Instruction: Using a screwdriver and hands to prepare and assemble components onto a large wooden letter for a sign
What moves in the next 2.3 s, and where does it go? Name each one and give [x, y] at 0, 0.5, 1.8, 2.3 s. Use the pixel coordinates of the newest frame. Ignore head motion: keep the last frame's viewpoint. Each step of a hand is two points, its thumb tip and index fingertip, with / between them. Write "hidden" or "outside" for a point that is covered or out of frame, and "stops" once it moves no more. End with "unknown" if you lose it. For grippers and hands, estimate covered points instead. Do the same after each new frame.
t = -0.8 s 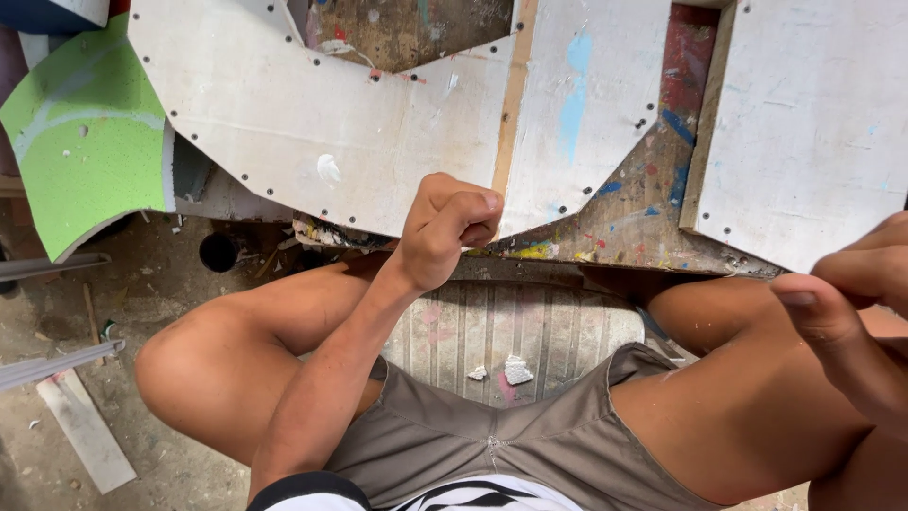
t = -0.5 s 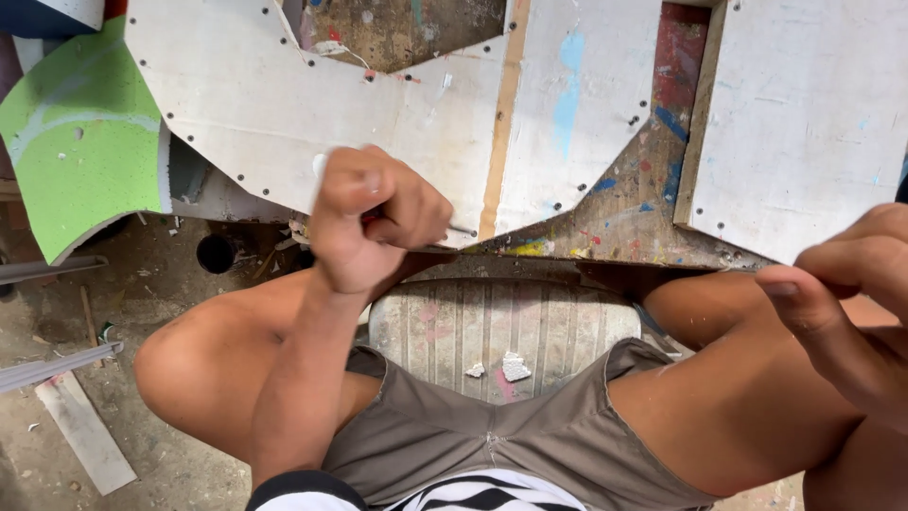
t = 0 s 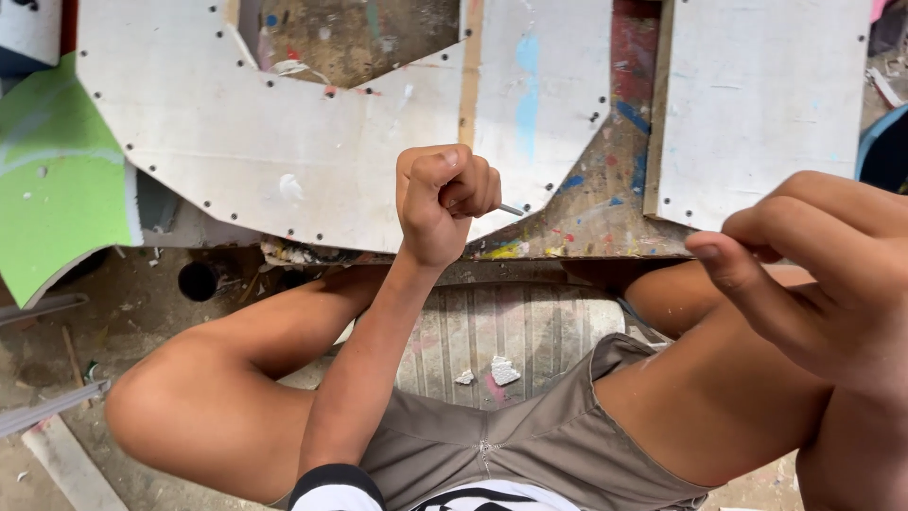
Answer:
small red-handled screwdriver: [502, 207] [520, 200] [557, 188] [556, 180]
left hand: [462, 161]/[439, 204] [495, 156]/[474, 203] [550, 132]/[568, 175] [578, 94]/[585, 174]
right hand: [701, 238]/[732, 258] [707, 249]/[742, 264] [594, 185]/[565, 141] [548, 182]/[577, 147]

